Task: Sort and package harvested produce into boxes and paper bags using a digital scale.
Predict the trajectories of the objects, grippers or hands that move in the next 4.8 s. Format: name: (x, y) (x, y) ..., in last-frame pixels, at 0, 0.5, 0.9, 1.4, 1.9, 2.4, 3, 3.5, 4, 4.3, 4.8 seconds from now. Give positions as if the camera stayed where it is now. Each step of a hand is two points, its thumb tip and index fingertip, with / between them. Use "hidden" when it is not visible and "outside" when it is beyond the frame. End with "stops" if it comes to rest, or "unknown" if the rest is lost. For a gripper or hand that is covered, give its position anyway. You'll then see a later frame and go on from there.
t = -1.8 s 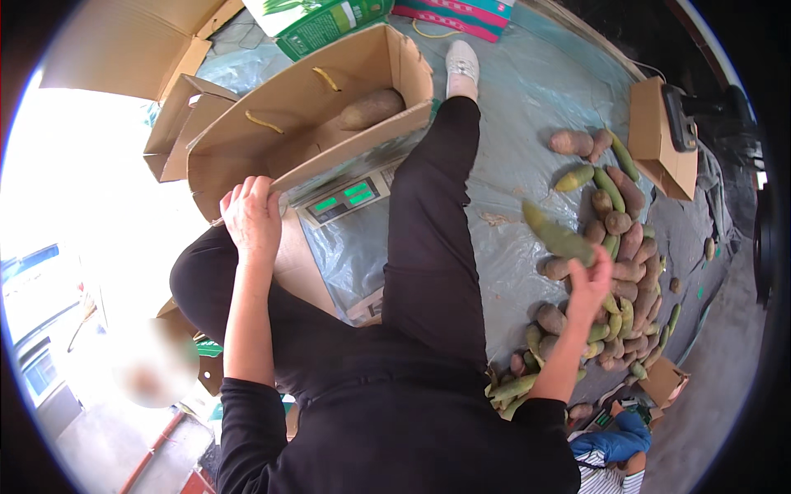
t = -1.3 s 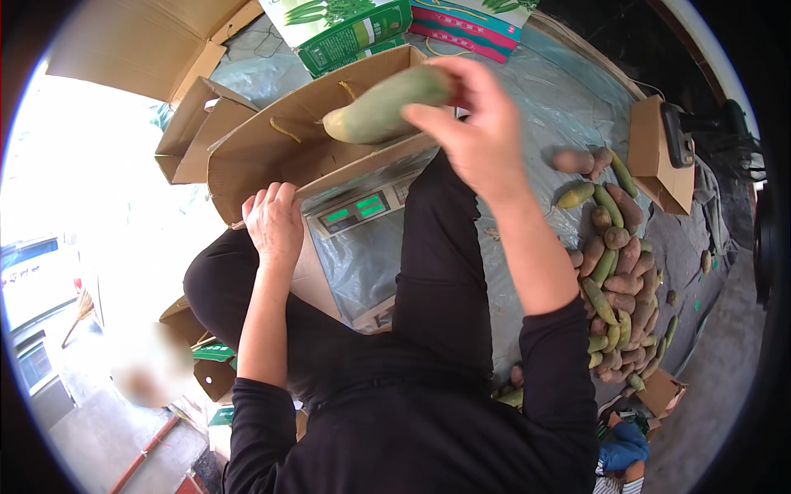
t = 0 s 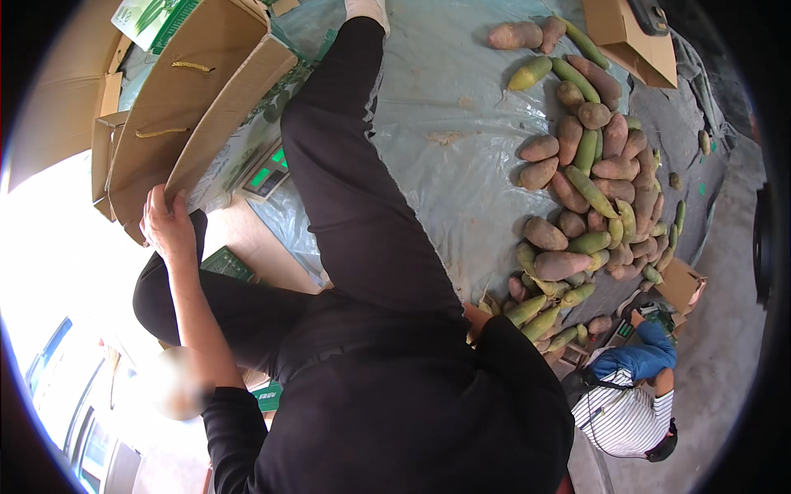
long reddish-brown root vegetable: hidden hidden hidden (526, 149) (229, 58) (201, 137) stops
tan-brown tapered root vegetable: (536, 174) (536, 174) (536, 174) (536, 174) (536, 174) (536, 174) (536, 174) (532, 170) (541, 177) (517, 169) outside
left hand: (178, 194)/(168, 188) (179, 195)/(170, 189) (186, 196)/(177, 189) (194, 195)/(191, 193) (189, 195)/(189, 193) (188, 195)/(185, 191) (182, 192)/(172, 186) (171, 205)/(162, 200) (184, 199)/(178, 192) stops
right hand: (448, 303)/(453, 293) (452, 316)/(459, 304) (460, 287)/(470, 273) (533, 177)/(563, 145) (197, 75)/(133, 55) (163, 142)/(137, 139) (426, 126)/(428, 117) (521, 176)/(542, 186) (532, 173)/(540, 180) (510, 170)/(519, 174) (375, 29)/outside

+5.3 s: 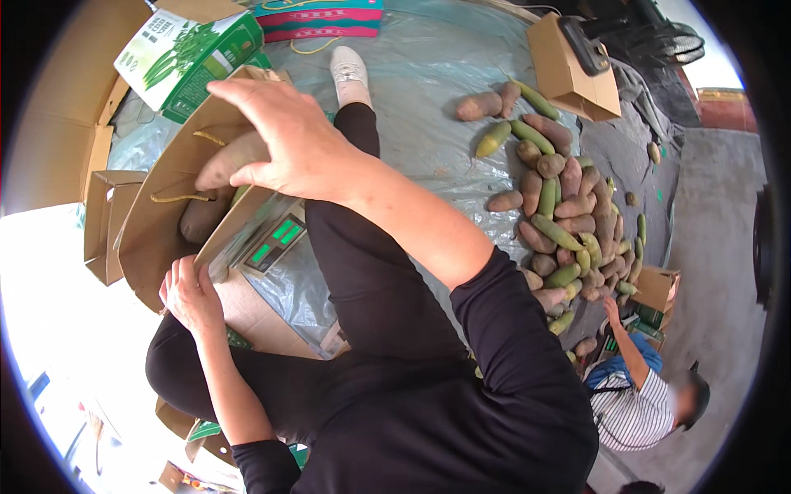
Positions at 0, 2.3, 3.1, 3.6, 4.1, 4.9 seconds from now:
oval brown root vegetable: (503, 201) (341, 64) hidden hidden hidden hidden
short yellow-green radish: (493, 138) (493, 138) (493, 138) (493, 138) (482, 135) (300, 50)
left hand: (201, 267)/(193, 259) (211, 274)/(207, 269) (201, 275)/(193, 270) (200, 273)/(194, 269) (201, 279)/(197, 273) (206, 268)/(200, 260)
right hand: (240, 168)/(226, 91) (338, 119)/(338, 47) (420, 137)/(422, 133) (462, 171)/(470, 171) (461, 146)/(462, 145) (447, 9)/outside

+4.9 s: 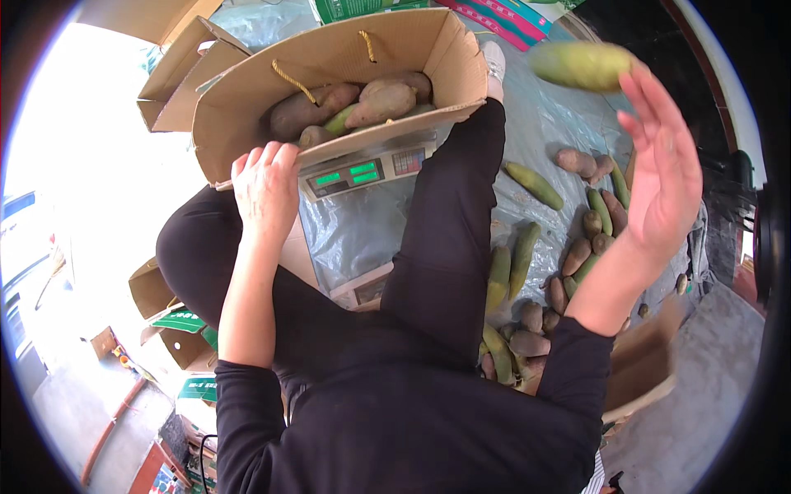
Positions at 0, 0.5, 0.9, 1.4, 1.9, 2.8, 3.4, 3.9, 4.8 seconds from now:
short yellow-green radish: (583, 67) (343, 94) stops
thick green radish: (498, 277) (498, 277) (498, 277) (500, 269) (496, 276) (520, 219) (322, 66) (306, 119) (306, 119)
left hand: (295, 164)/(294, 153) (296, 161)/(292, 148) (299, 158)/(292, 131) (291, 155)/(282, 130) (290, 154)/(282, 128) (290, 167)/(287, 142) stops
right hand: (670, 123)/(650, 78) (472, 96)/(465, 65) (514, 215)/(513, 205) (475, 256)/(474, 253) (491, 273)/(510, 268) (510, 226)/(532, 212) (341, 95)/(322, 40) (501, 124)/(510, 105) (479, 239)/(479, 233)

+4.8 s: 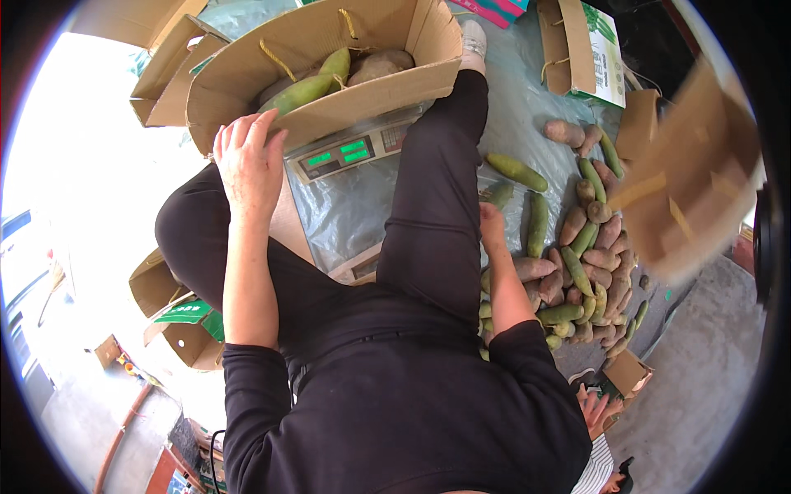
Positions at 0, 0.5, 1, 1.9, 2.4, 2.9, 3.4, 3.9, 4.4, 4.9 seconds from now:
open cardboard produce box with yellow rope handles: (324, 72) (324, 72) (324, 72) (293, 82) (176, 179) (167, 224) (163, 228) (178, 248) (238, 345) (238, 349)
open cardboard produce box with green sides: (176, 311) (176, 311) (176, 311) (176, 311) (176, 311) (176, 311) (166, 277) (204, 299) (286, 386) (271, 394)
left hand: (280, 134)/(274, 112) (228, 133)/(220, 109) (205, 118)/(196, 132) (205, 132)/(198, 138) (130, 238)/(131, 236) (142, 253)/(137, 249) (154, 270)/(158, 270) (172, 301)/(176, 296) (242, 385)/(244, 382) (215, 382)/(214, 378)
right hand: (474, 211)/(474, 205) (492, 162)/(492, 155) (480, 38)/(491, 51) (406, 2)/(432, 3) (211, 115)/(227, 106) (199, 183)/(209, 181) (179, 236)/(179, 216) (215, 255)/(216, 251) (278, 357)/(276, 356) (162, 304)/(155, 297)

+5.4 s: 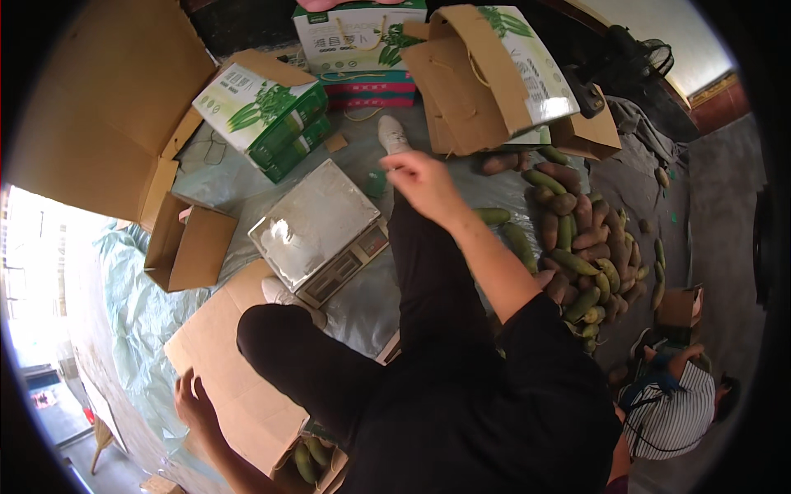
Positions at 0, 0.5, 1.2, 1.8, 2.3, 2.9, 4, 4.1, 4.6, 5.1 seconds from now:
white and green radish gift box with brown flap: (488, 77) (465, 103) (467, 96) (448, 41) (326, 90) (277, 165) (280, 171) (269, 172) (265, 200) (276, 207)
white and green radish gift box with yellow handles: (484, 95) (484, 95) (484, 95) (484, 95) (484, 95) (490, 72) (475, 69) stops
left hand: (196, 381)/(190, 372) (283, 240)/(283, 226) (429, 133)/(411, 136) (419, 107)/(411, 91) (275, 206)/(267, 191) (220, 272)/(211, 258) (253, 255)/(246, 238) (253, 251)/(246, 234) (291, 256)/(293, 245) (280, 271)/(279, 256)
right hand: (394, 175)/(388, 162) (481, 174)/(504, 148) (507, 158)/(508, 162) (489, 127)/(482, 126) (507, 106)/(516, 106) (495, 135)/(512, 133) (440, 147)/(437, 142) (430, 139)/(425, 132) (407, 180)/(398, 167) (482, 224)/(481, 218)

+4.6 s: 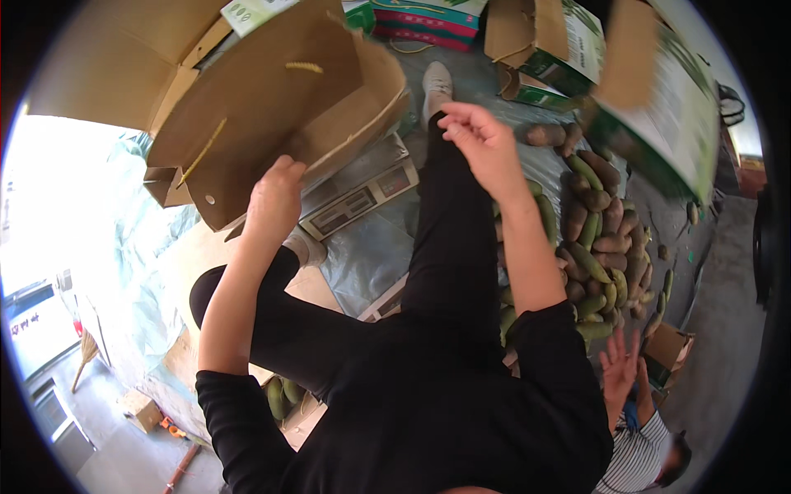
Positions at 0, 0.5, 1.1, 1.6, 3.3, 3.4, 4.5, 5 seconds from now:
white and green radish gift box with brown flap: (278, 117) (291, 126) (301, 131) stops
dark brown root vegetable: hidden (507, 253) (515, 250) (514, 250) (302, 165) stops
left hand: (297, 185)/(302, 173) (282, 199)/(284, 182) (288, 199)/(290, 186) (291, 201)/(295, 186) (290, 211)/(297, 203) stops
right hand: (452, 126)/(444, 109) (513, 193)/(513, 187) (483, 261)/(485, 254) (494, 260)/(492, 251) (332, 160)/(323, 142) (328, 155)/(319, 135) (458, 232)/(459, 227) (495, 177)/(527, 149)

